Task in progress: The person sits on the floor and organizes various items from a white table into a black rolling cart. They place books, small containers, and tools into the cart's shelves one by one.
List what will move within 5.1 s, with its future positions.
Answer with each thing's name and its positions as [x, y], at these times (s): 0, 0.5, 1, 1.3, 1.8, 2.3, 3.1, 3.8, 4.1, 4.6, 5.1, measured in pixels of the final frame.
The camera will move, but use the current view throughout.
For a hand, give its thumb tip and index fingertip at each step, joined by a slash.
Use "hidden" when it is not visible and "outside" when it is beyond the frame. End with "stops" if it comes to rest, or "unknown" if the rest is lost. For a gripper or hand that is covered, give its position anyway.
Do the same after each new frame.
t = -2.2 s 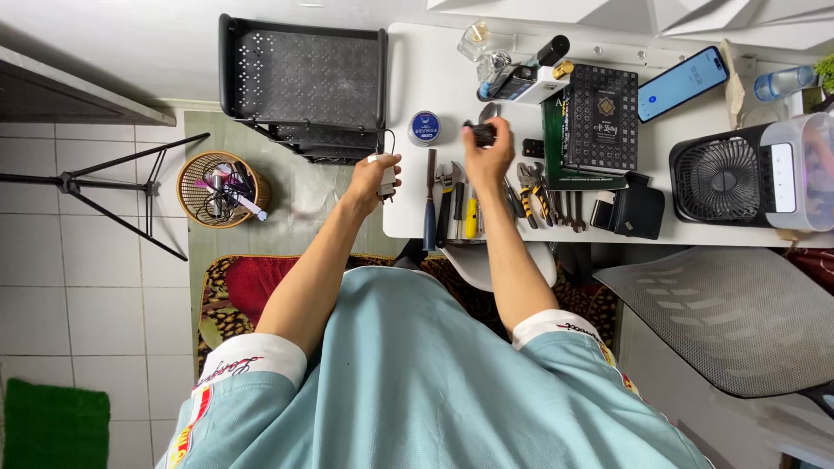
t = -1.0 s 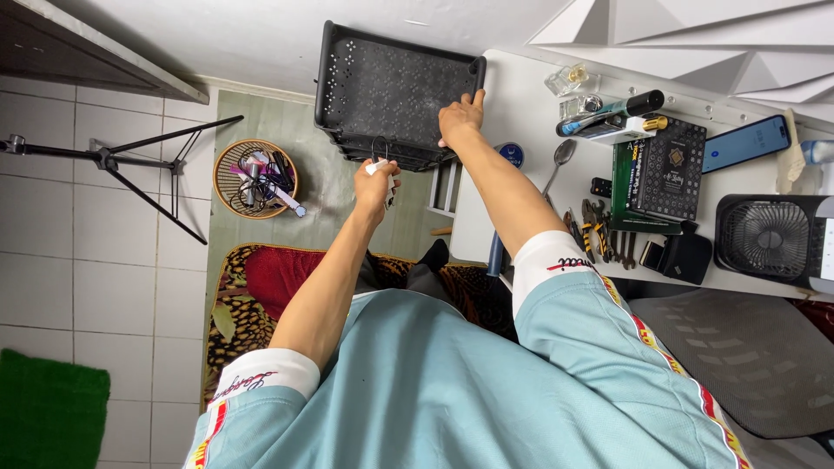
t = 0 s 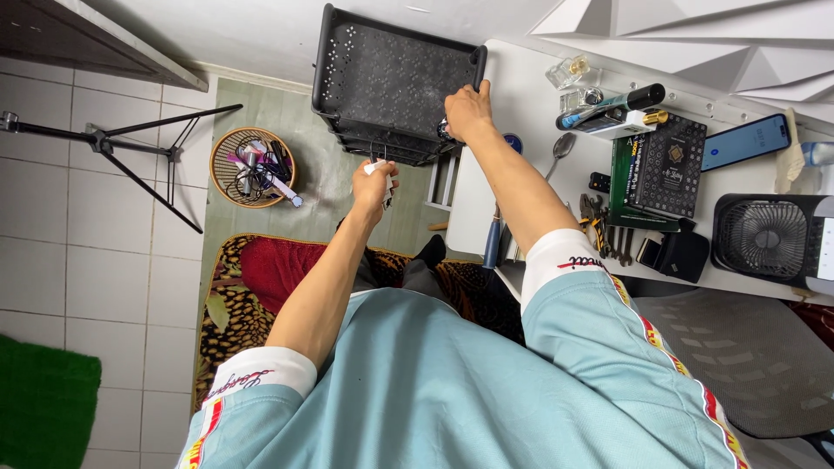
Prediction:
black wristwatch: [444, 128] [443, 132] [450, 129] [452, 131] [448, 145] stops
white charger with cable: [383, 179] [380, 185] [385, 178] [387, 180] [384, 186] [388, 225] [413, 173] [416, 172] hidden hidden hidden
left hand: [391, 163]/[388, 165] [388, 171]/[386, 171] [393, 165]/[392, 166] [395, 169]/[393, 169] [377, 161]/[389, 167] [382, 216]/[386, 223] [396, 187]/[394, 188] [399, 193]/[396, 188] [394, 194]/[384, 183] [382, 215]/[370, 200] [380, 256]/[369, 234]
right hand: [451, 129]/[456, 119] [459, 124]/[445, 112] [468, 114]/[451, 113] [471, 123]/[449, 105] [385, 182]/[387, 170] [388, 221]/[389, 216] [414, 172]/[417, 174] [410, 181]/[424, 175] [403, 190]/[418, 184] [388, 218]/[413, 209] [398, 262]/[430, 252]

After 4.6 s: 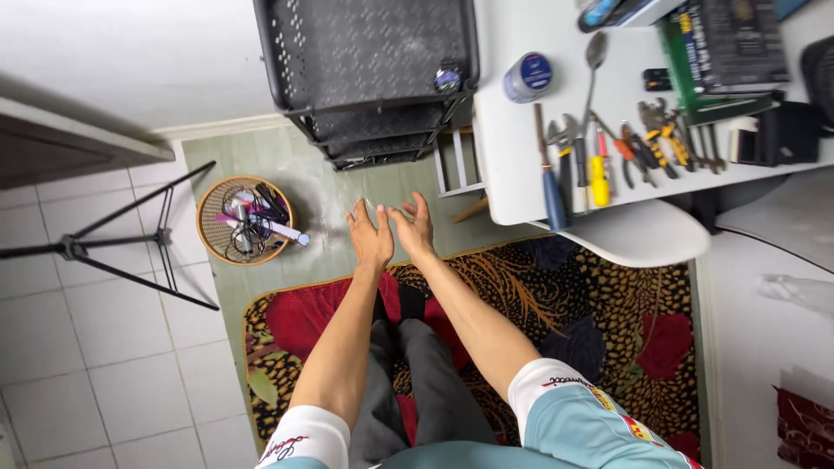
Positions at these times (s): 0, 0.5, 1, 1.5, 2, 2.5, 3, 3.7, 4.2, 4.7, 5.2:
black patterned hardcover book: [739, 39] [739, 39] [739, 39] [739, 39] [689, 24] [679, 29] [662, 45] [638, 116] [641, 84] [629, 93] [599, 78]
left hand: [381, 208]/[360, 200] [398, 243]/[374, 226] [481, 188]/[456, 173] [533, 122]/[511, 117] [571, 102]/[553, 98] [582, 95]/[565, 95] [620, 80]/[580, 89] [589, 130]/[578, 109] [579, 102]/[574, 77] [576, 102]/[561, 86] [543, 102]/[538, 83]
right hand: [390, 212]/[414, 193] [423, 245]/[457, 221] [502, 196]/[525, 176] [604, 114]/[617, 111] [664, 57]/[666, 110] [641, 73]/[647, 113] [628, 96]/[613, 110] [674, 86]/[675, 94] [655, 73]/[669, 71] [719, 56]/[730, 55] [717, 84]/[715, 61]

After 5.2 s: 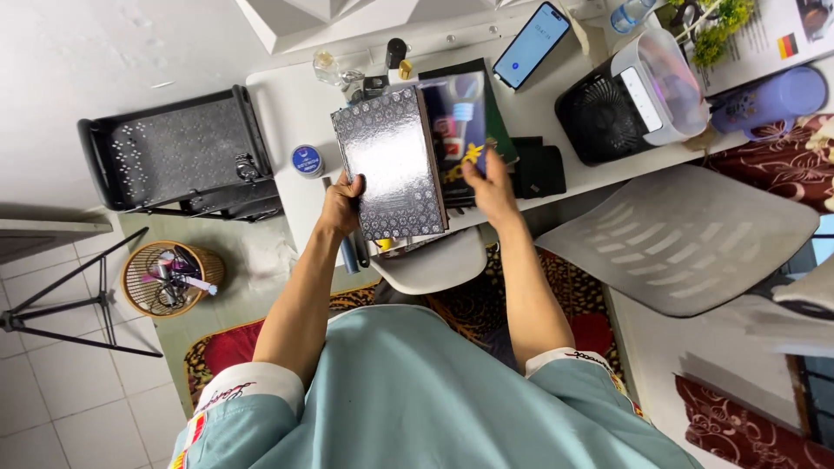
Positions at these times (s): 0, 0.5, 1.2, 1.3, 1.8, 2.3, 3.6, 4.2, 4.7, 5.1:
black patterned hardcover book: [390, 163] [297, 222] [295, 282] [307, 275] [328, 228] [335, 206] [319, 192] [322, 184] stops
blue Mega Hook book: [456, 130] [290, 227] hidden hidden hidden hidden hidden hidden hidden hidden
left hand: [366, 177]/[366, 161] [277, 243]/[269, 213] [270, 276]/[268, 262] [286, 270]/[281, 258] [307, 231]/[298, 230] [310, 214]/[295, 205] [305, 217]/[299, 209] [294, 204]/[293, 199] [311, 220]/[291, 198] [303, 246]/[273, 221]
right hand: [463, 164]/[466, 145] [349, 234]/[339, 206] [306, 285]/[309, 269] [314, 274]/[318, 258] [333, 233]/[337, 227] [336, 211]/[345, 202] [325, 194]/[335, 194] [337, 200]/[347, 176] [322, 210]/[336, 183] [303, 241]/[322, 209]

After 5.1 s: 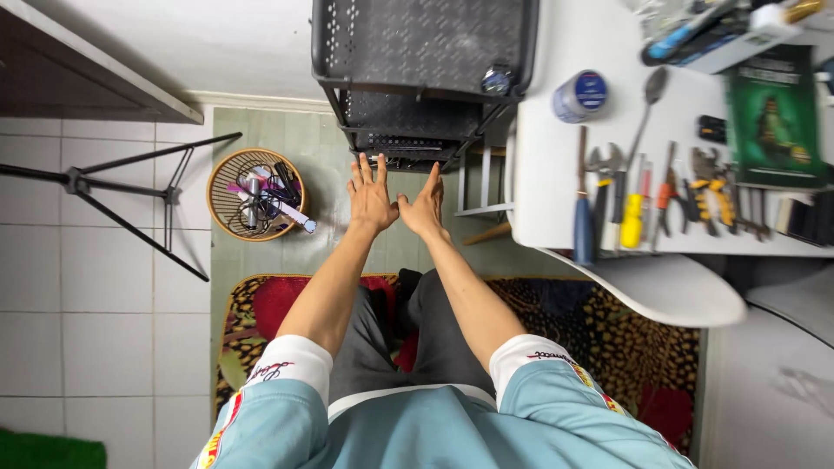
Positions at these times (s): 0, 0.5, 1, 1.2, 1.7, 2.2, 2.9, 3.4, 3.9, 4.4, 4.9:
green Trading Alchemist book: [774, 117] [774, 117] [774, 117] [774, 117] [765, 92] [819, 89] outside outside [822, 131] [799, 144] [759, 141]
black wallet and card holder stack: [811, 219] [811, 219] [811, 219] [811, 219] [811, 219] [811, 219] [811, 219] [797, 199] [771, 195] [779, 187] [755, 183]
left hand: [399, 201]/[377, 154] [443, 219]/[431, 129] [590, 212]/[596, 128] [625, 210]/[620, 141] [679, 178]/[644, 150] [726, 119]/[676, 134] [711, 120]/[708, 109] [711, 139]/[702, 132] [687, 145]/[675, 134] [671, 158]/[658, 148] [647, 151]/[637, 145]
right hand: [399, 195]/[440, 164] [442, 220]/[515, 179] [605, 196]/[678, 188] [649, 203]/[669, 204] [705, 158]/[689, 165] [736, 159]/[721, 155] [736, 246]/[732, 241] [744, 207]/[779, 209] [738, 194]/[749, 218] [741, 185]/[759, 215] [721, 181]/[732, 212]

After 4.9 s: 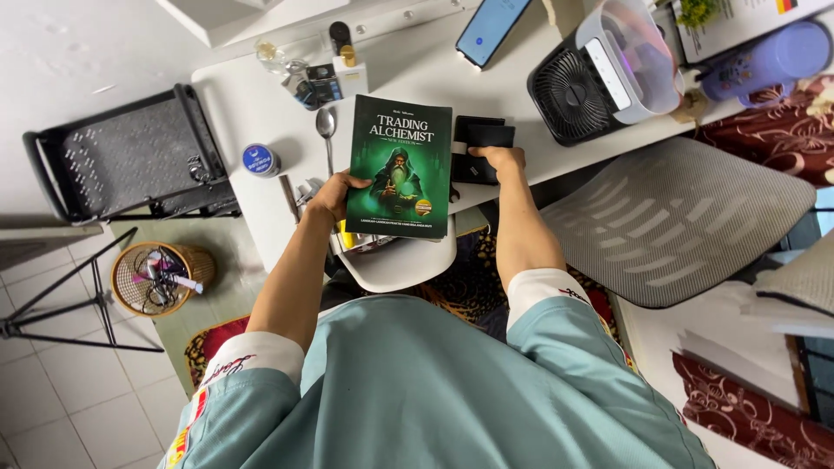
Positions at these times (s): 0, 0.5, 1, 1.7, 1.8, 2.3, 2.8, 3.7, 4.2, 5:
green Trading Alchemist book: [399, 167] [405, 158] [396, 171] [287, 266] [259, 288] [243, 330] [256, 288] [290, 228] [297, 217] [291, 192]
black wallet and card holder stack: [482, 149] [482, 136] [521, 143] [332, 277] [308, 294] [267, 333] [271, 290] [290, 232] [298, 226] [289, 194]
left hand: [368, 182]/[374, 171] [369, 171]/[375, 162] [357, 192]/[366, 185] [283, 279]/[300, 254] [263, 292]/[281, 267] [266, 333]/[263, 312] [271, 293]/[270, 278] [274, 238]/[266, 223] [278, 220]/[274, 209] [277, 214]/[272, 202]
right hand: [471, 150]/[506, 159] [462, 143]/[489, 142] [502, 145]/[521, 128] [359, 253]/[359, 226] [336, 265]/[336, 242] [288, 315]/[294, 295] [288, 286]/[293, 259] [293, 226]/[315, 214] [298, 215]/[317, 206] [286, 181]/[286, 183]

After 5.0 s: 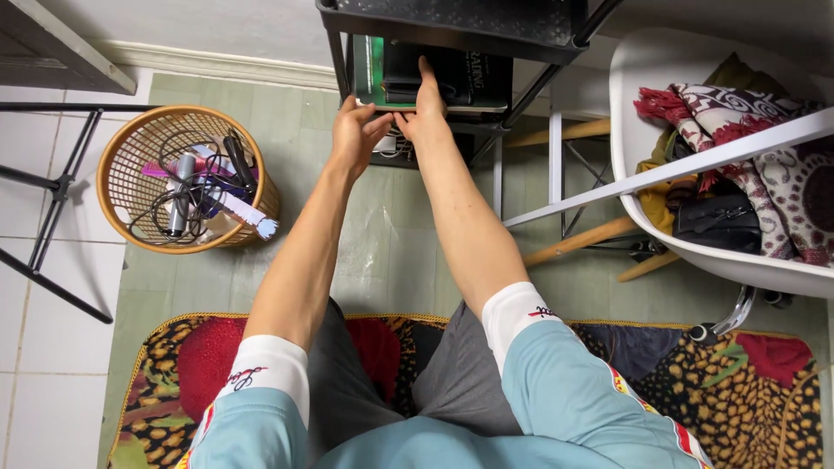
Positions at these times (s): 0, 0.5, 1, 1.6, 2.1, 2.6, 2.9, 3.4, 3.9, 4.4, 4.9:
green Trading Alchemist book: [424, 76] [415, 71] [419, 80] [419, 77] [414, 78] [415, 72] [414, 75] [417, 71] [402, 71] stops
left hand: [370, 106]/[368, 88] [366, 101]/[349, 84] [357, 96]/[346, 76] [362, 91]/[344, 81] [387, 101]/[346, 86] [416, 104]/[380, 72] [408, 110]/[376, 70] [403, 106]/[369, 66] [412, 109]/[374, 80] [415, 101]/[369, 65] outside
right hand: [424, 55]/[404, 75] [427, 71]/[398, 107] [420, 74]/[391, 107] [415, 76]/[394, 104] [431, 109]/[460, 61] [435, 106]/[459, 58] [433, 90]/[457, 51] [429, 102]/[457, 48] [423, 109]/[468, 55] [425, 115]/[484, 68] outside

